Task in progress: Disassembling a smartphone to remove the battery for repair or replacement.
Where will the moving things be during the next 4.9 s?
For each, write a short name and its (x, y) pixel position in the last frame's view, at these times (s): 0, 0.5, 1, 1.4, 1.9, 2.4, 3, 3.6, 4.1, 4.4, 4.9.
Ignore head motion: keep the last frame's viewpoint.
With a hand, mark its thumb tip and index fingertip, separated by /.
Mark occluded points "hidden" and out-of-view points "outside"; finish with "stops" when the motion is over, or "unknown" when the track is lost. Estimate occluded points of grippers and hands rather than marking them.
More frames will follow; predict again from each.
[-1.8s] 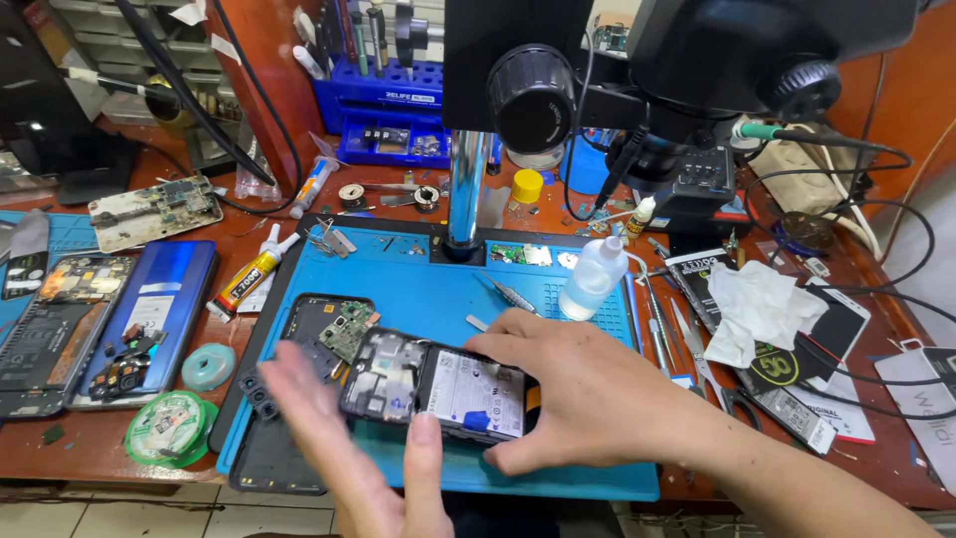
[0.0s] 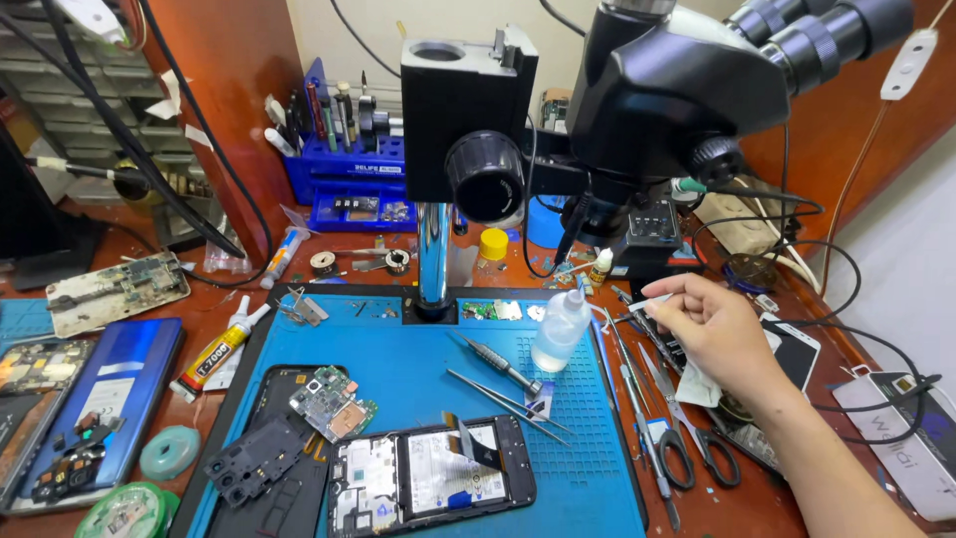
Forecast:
opened phone frame with battery: (430, 474) (430, 474) (430, 474) (430, 474) (430, 474) (430, 474) (446, 464) (420, 455) (414, 447) stops
flat metal pry tool: hidden hidden hidden (345, 235) outside (599, 439) (622, 426) (609, 451) (588, 437) (565, 432) (566, 409)
green phone motherboard: (332, 403) (332, 403) (332, 403) (332, 403) (332, 403) (332, 403) (332, 403) (332, 403) (332, 403) (338, 394) (316, 391)
right hand: (653, 304)/(644, 288) (643, 299)/(634, 288) (664, 314)/(657, 310) (665, 316)/(665, 329) outside/(539, 508) (604, 438)/(584, 445) (611, 424)/(600, 409) (612, 471)/(602, 446) (557, 457)/(539, 447) (543, 449)/(526, 435) (538, 432)/(525, 417)

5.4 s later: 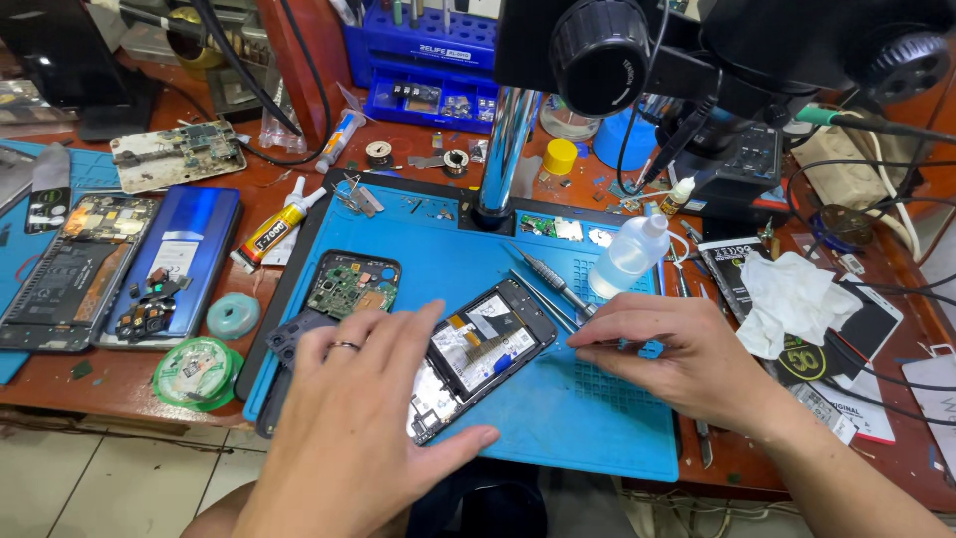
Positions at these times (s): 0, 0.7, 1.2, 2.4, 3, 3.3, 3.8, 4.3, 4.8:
opened phone frame with battery: (466, 359) (449, 351) (446, 348) (452, 346) (450, 347) (464, 342) (485, 331) stops
flat metal pry tool: (612, 344) (571, 341) (550, 342) (557, 420) stops
left hand: (493, 437)/(437, 304) (455, 402)/(423, 277) (450, 404)/(421, 280) (454, 405)/(425, 294) (464, 387)/(436, 282) (489, 368)/(459, 322) (502, 362)/(494, 347) (471, 360)/(494, 348) (472, 355)/(494, 348)
right hand: (583, 358)/(569, 345) (545, 357)/(525, 344) (524, 356)/(507, 352) (552, 418)/(520, 380) (543, 452)/(518, 371) (547, 449)/(517, 368) (548, 444)/(515, 371) (534, 406)/(514, 362) (535, 392)/(518, 365)

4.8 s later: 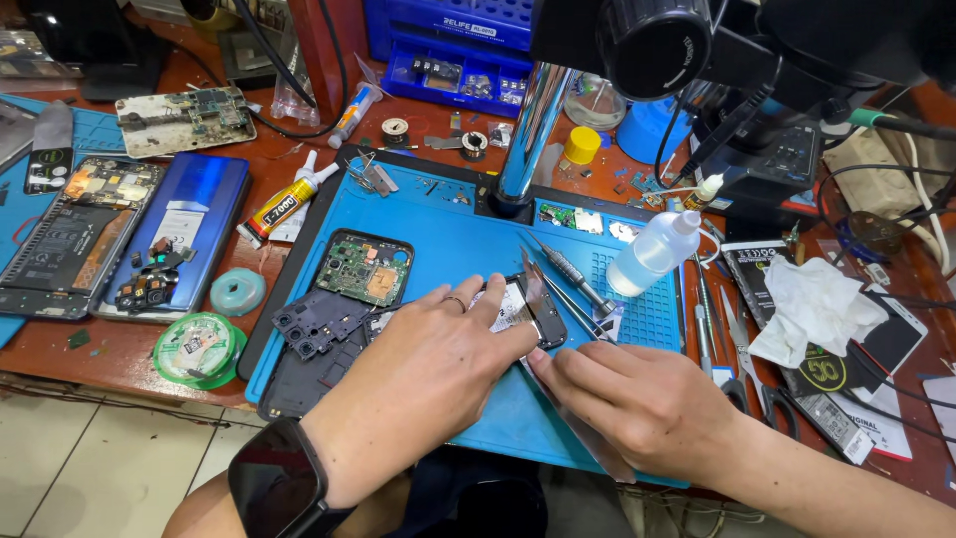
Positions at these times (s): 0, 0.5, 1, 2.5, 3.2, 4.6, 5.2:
opened phone frame with battery: (503, 318) (499, 313) (494, 315) (498, 332) (499, 333) (497, 344) (486, 347)
flat metal pry tool: (578, 418) (575, 377) hidden (597, 429) (580, 417) hidden (608, 398)
left hand: (488, 348)/(511, 342) (489, 347)/(511, 346) (517, 351)/(537, 346) (518, 359)/(518, 362) (518, 357)/(515, 363) (516, 403)/(507, 336) (475, 404)/(458, 296)
right hand: (555, 390)/(538, 361) (561, 369)/(551, 352) (583, 361)/(575, 345) (593, 414)/(563, 380) (582, 419)/(557, 379) (588, 397)/(557, 366) (591, 403)/(566, 381)

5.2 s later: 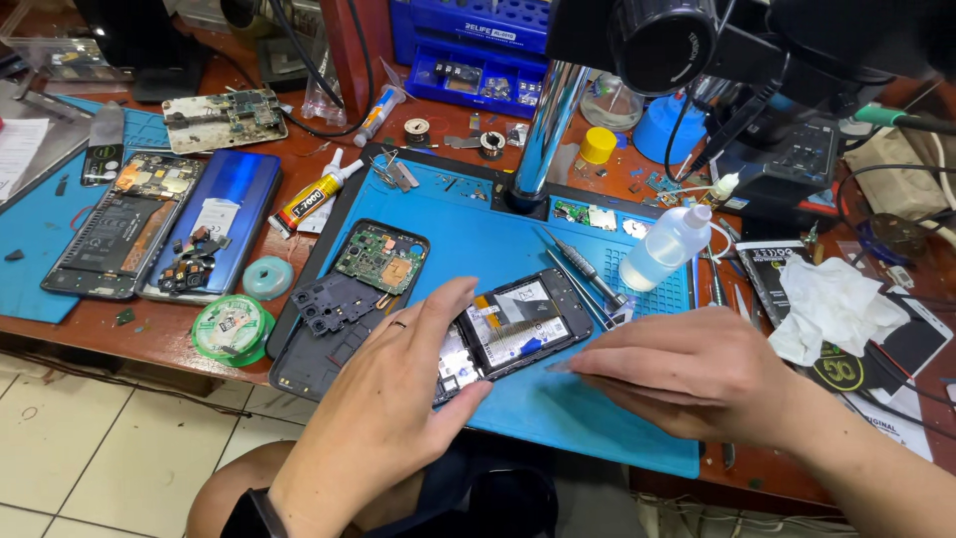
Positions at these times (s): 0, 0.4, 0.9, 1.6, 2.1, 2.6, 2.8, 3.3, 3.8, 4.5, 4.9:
opened phone frame with battery: (497, 333) (484, 337) (483, 338) (495, 333) (508, 330) (521, 330) (520, 330) (519, 326) (522, 325) stops
flat metal pry tool: (612, 381) (552, 343) (547, 381) (541, 431) (544, 432) (537, 426) (533, 448) (534, 445) (525, 437) (526, 447) (514, 420)
left hand: (485, 389)/(472, 283) (485, 395)/(468, 273) (485, 398)/(462, 271) (483, 380)/(467, 262) (474, 384)/(525, 243) (475, 366)/(533, 242) (488, 367)/(527, 255) (464, 371)/(520, 256) (505, 381)/(527, 243) (498, 376)/(548, 259) (494, 374)/(547, 266)
right hand: (597, 386)/(572, 364) (521, 369)/(503, 360) (522, 375)/(517, 370) (542, 433)/(510, 386) (536, 428)/(508, 385) (536, 416)/(508, 380) (521, 415)/(502, 381) (531, 437)/(510, 386) (502, 447)/(503, 382) (514, 436)/(505, 387) (513, 444)/(506, 389)

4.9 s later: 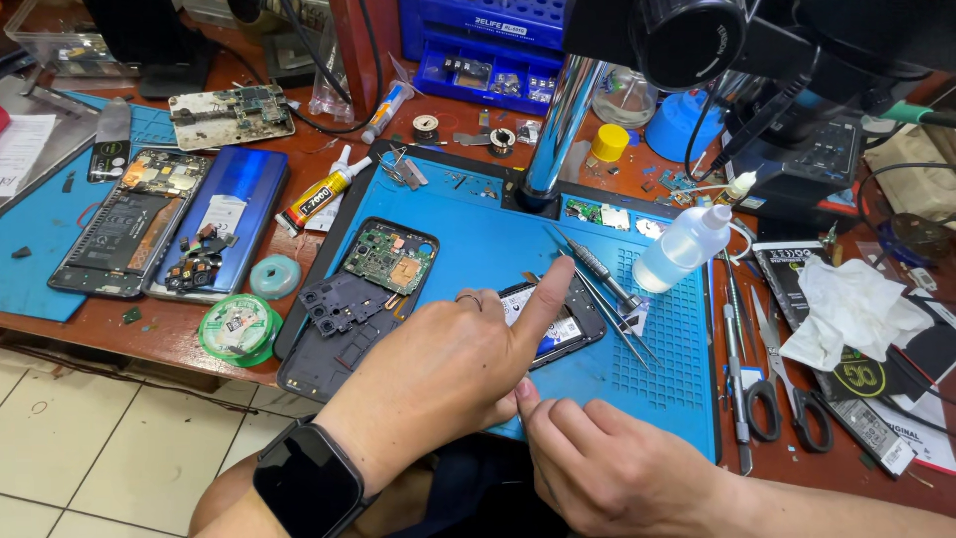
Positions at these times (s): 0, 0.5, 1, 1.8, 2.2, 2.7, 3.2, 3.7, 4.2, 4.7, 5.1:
opened phone frame with battery: (542, 326) (545, 326) (539, 323) (516, 343) (514, 348) (543, 340) (538, 292) (501, 318) (494, 310) (486, 314) (484, 313)
flat metal pry tool: (529, 426) (527, 403) (525, 381) (688, 314) (604, 301) (621, 343) (601, 308) (586, 363) (673, 310) (633, 318) (639, 327)
left hand: (506, 377)/(563, 267) (508, 378)/(561, 267) (515, 381)/(553, 264) (501, 413)/(497, 247) (481, 400)/(509, 262) (485, 329)/(527, 326) (481, 339)/(437, 259) (531, 326)/(471, 256) (571, 384)/(409, 249) (562, 379)/(400, 258) (560, 378)/(401, 261)
right hand: (528, 450)/(520, 393) (524, 440)/(519, 393) (531, 457)/(521, 402) (671, 326)/(640, 285) (606, 320)/(605, 306) (618, 341)/(609, 342) (609, 297)/(593, 305) (587, 353)/(579, 361) (641, 316)/(643, 311) (612, 317)/(611, 330) (612, 323)/(614, 336)

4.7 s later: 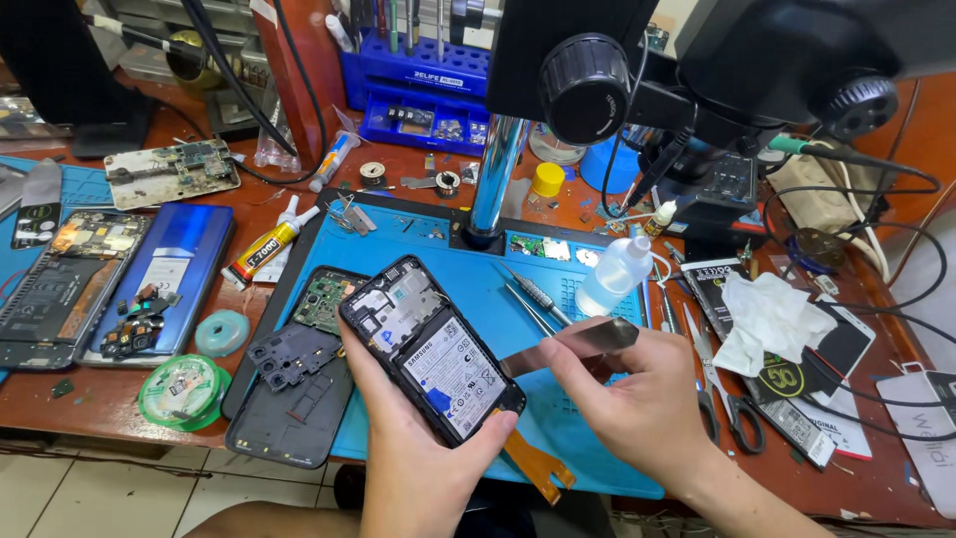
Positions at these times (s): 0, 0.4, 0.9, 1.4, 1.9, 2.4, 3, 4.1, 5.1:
opened phone frame with battery: (432, 353) (431, 352) (427, 355) (426, 353) (425, 342) (428, 341) (423, 339) (423, 333) (413, 337)
flat metal pry tool: (568, 345) (572, 354) (562, 381) (567, 366) (574, 381) (572, 363) (558, 353) (549, 351) (641, 387)
left hand: (508, 410)/(345, 305) (506, 408)/(347, 308) (509, 407)/(343, 315) (502, 408)/(346, 320) (470, 348)/(462, 320) (492, 347)/(477, 325) (486, 340)/(462, 316) (484, 340)/(464, 315) (462, 334)/(435, 305)
right hand: (549, 347)/(549, 358) (548, 352)/(551, 364) (534, 370)/(546, 382) (531, 370)/(530, 372) (531, 387)/(526, 393) (532, 374)/(529, 396) (523, 366)/(520, 386) (515, 362)/(513, 383) (599, 369)/(580, 336)

